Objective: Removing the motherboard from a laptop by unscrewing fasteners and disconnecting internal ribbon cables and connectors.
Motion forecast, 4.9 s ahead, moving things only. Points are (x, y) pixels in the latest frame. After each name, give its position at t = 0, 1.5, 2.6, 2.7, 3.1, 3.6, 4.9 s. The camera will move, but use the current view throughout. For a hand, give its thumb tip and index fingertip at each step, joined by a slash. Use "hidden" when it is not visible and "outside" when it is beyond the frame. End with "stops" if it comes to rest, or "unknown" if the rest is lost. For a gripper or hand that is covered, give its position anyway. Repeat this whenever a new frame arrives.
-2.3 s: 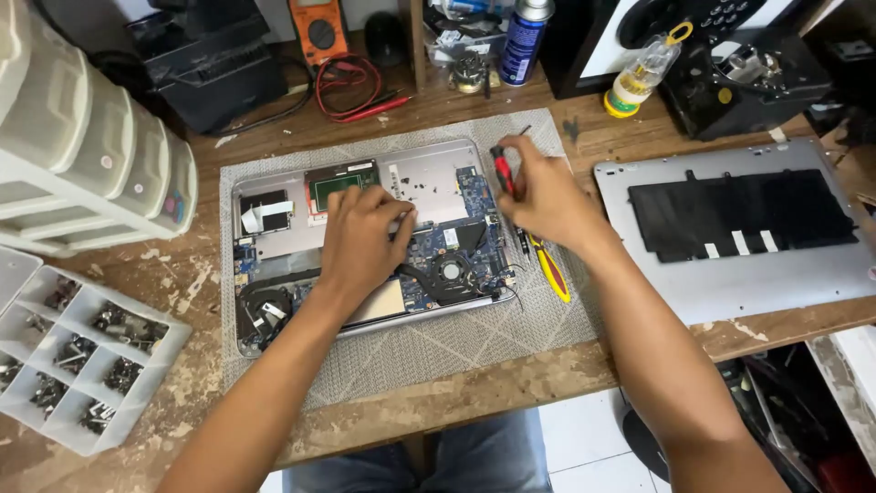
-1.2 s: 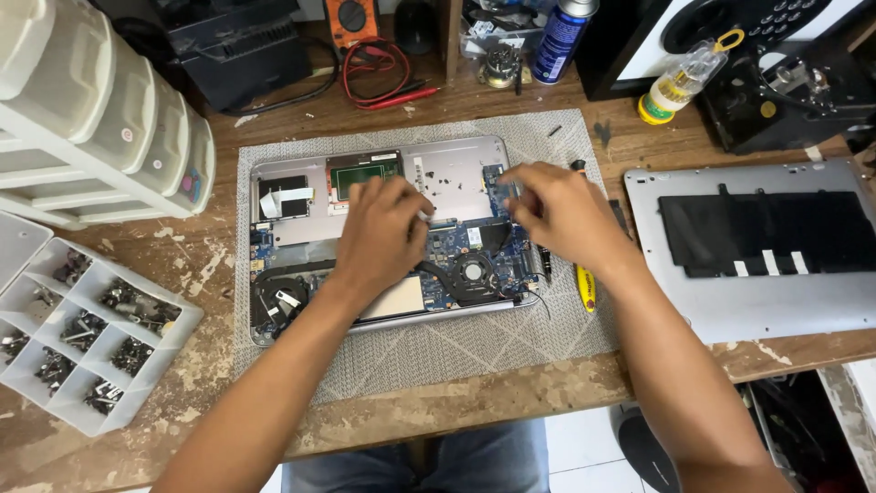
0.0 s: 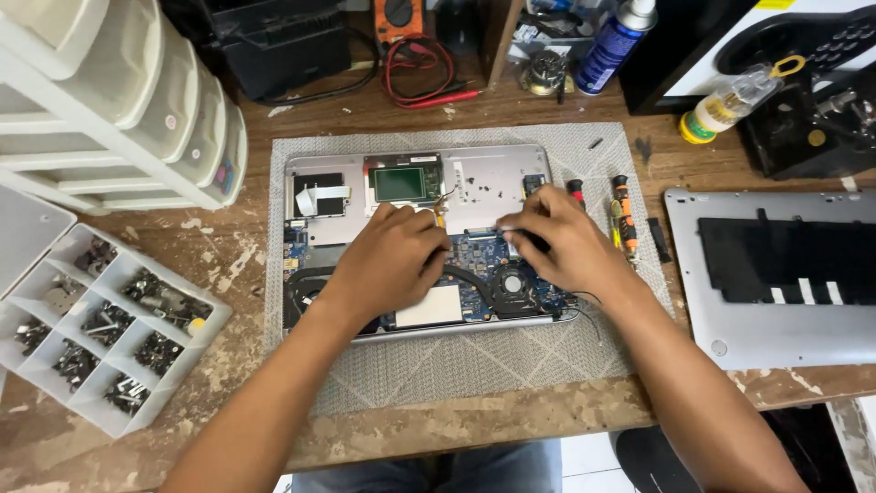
open silver laptop with exposed motherboard: (420, 240) (418, 243) (418, 255) (417, 260) (420, 280) (422, 280) (436, 267)
left hand: (443, 254)/(441, 251) (410, 252)/(415, 238) (418, 247)/(410, 240) (423, 249)/(412, 246) (424, 265)/(410, 274) (461, 268)/(465, 263) (481, 287)/(481, 276)
right hand: (511, 236)/(501, 229) (518, 239)/(510, 224) (499, 244)/(504, 245) (497, 249)/(505, 250) (491, 262)/(504, 266) (507, 249)/(505, 248) (581, 240)/(575, 192)

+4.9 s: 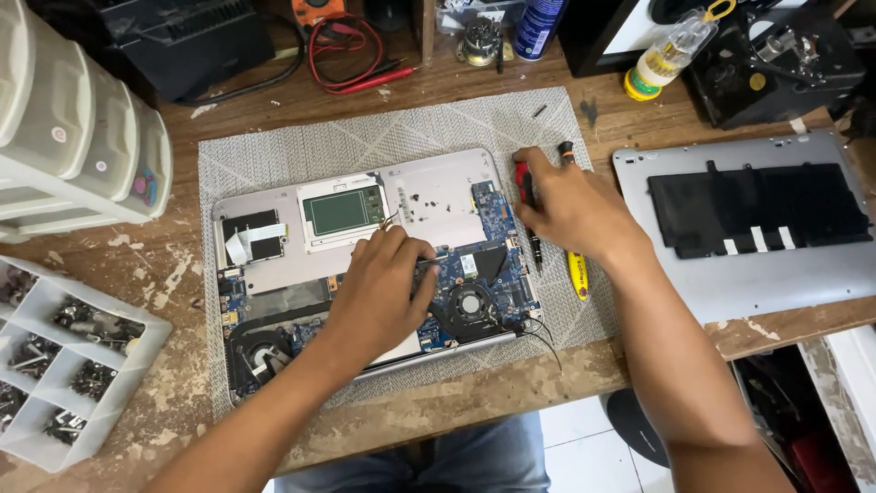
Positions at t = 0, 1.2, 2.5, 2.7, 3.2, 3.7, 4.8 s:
orange and black screwdriver: (567, 155) (580, 183) (507, 185) (483, 209) (484, 218) (481, 232) (485, 234)
left hand: (429, 273)/(430, 262) (429, 251)/(429, 248) (450, 281)/(442, 248) (451, 284)/(450, 253) (450, 285)/(451, 268) stops
right hand: (528, 213)/(519, 164) (577, 180)/(582, 141) (515, 204)/(504, 119) (492, 227)/(488, 161) (495, 237)/(504, 194) (478, 248)/(491, 216) (485, 251)/(492, 216)

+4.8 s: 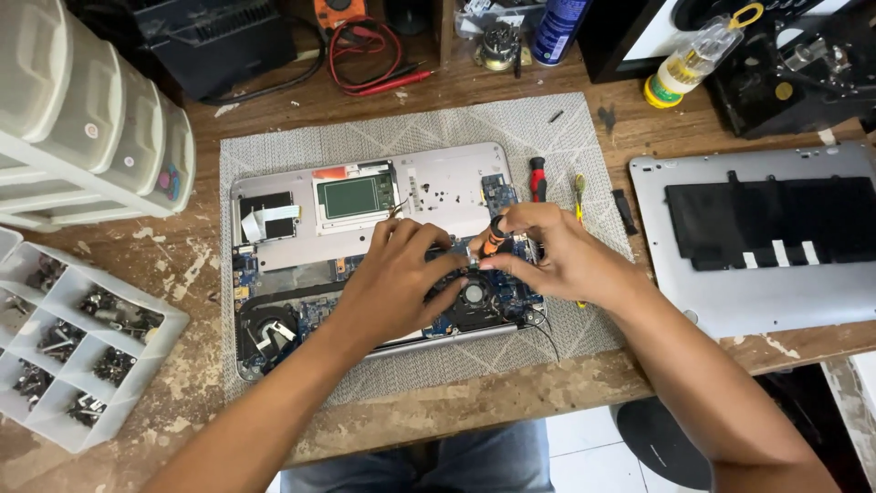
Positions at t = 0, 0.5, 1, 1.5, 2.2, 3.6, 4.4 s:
left hand: (459, 283)/(460, 267) (459, 282)/(460, 270) (458, 283)/(459, 272) (460, 283)/(459, 267) (464, 267)/(464, 254) stops
right hand: (494, 256)/(502, 222) (496, 260)/(500, 222) (491, 261)/(487, 216) (504, 260)/(502, 213) (498, 256)/(502, 210) (500, 256)/(494, 202) (497, 259)/(481, 203)

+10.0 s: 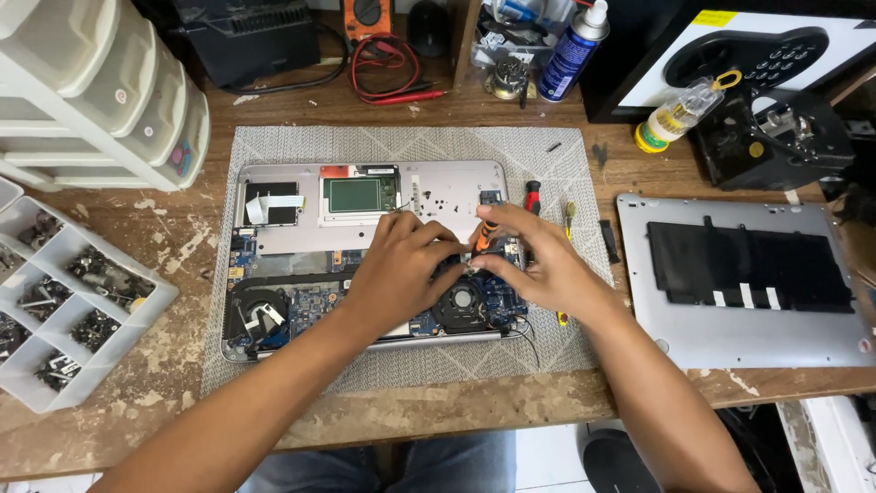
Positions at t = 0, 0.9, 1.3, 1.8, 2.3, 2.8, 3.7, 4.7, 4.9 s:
right hand: (486, 262)/(477, 206) (485, 262)/(474, 200) (483, 268)/(473, 206) (480, 263)/(473, 205) (482, 265)/(472, 213) (485, 263)/(472, 209) (491, 262)/(477, 203) (487, 259)/(487, 211) (499, 264)/(502, 213)

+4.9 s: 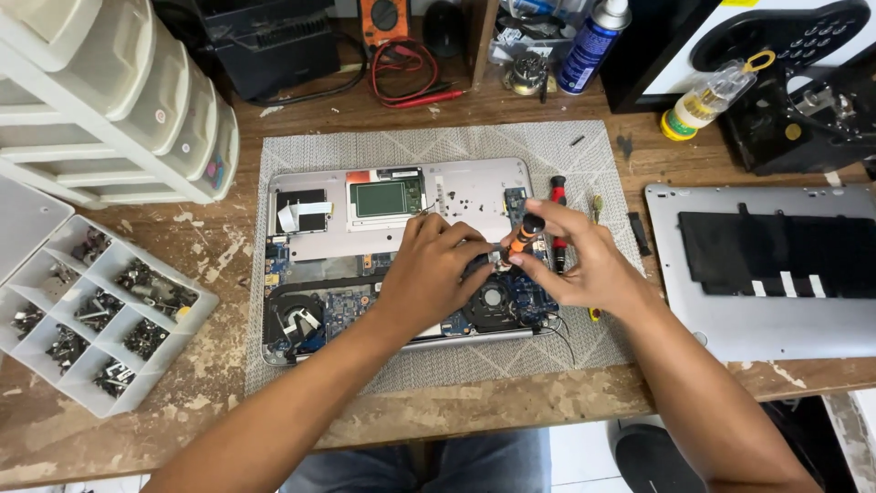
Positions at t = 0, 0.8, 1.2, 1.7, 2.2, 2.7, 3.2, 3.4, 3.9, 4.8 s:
orange and black screwdriver: (520, 240) (518, 242) (521, 245) (519, 241) (519, 238) (518, 233) (498, 245) (503, 241) (512, 246) (511, 245)
right hand: (529, 261)/(532, 210) (516, 260)/(517, 213) (512, 264)/(524, 218) (499, 257)/(525, 203) (509, 250)/(534, 195) (497, 245)/(522, 194) (495, 256)/(483, 222) (503, 254)/(491, 217) (511, 262)/(506, 217) (507, 268)/(499, 210)

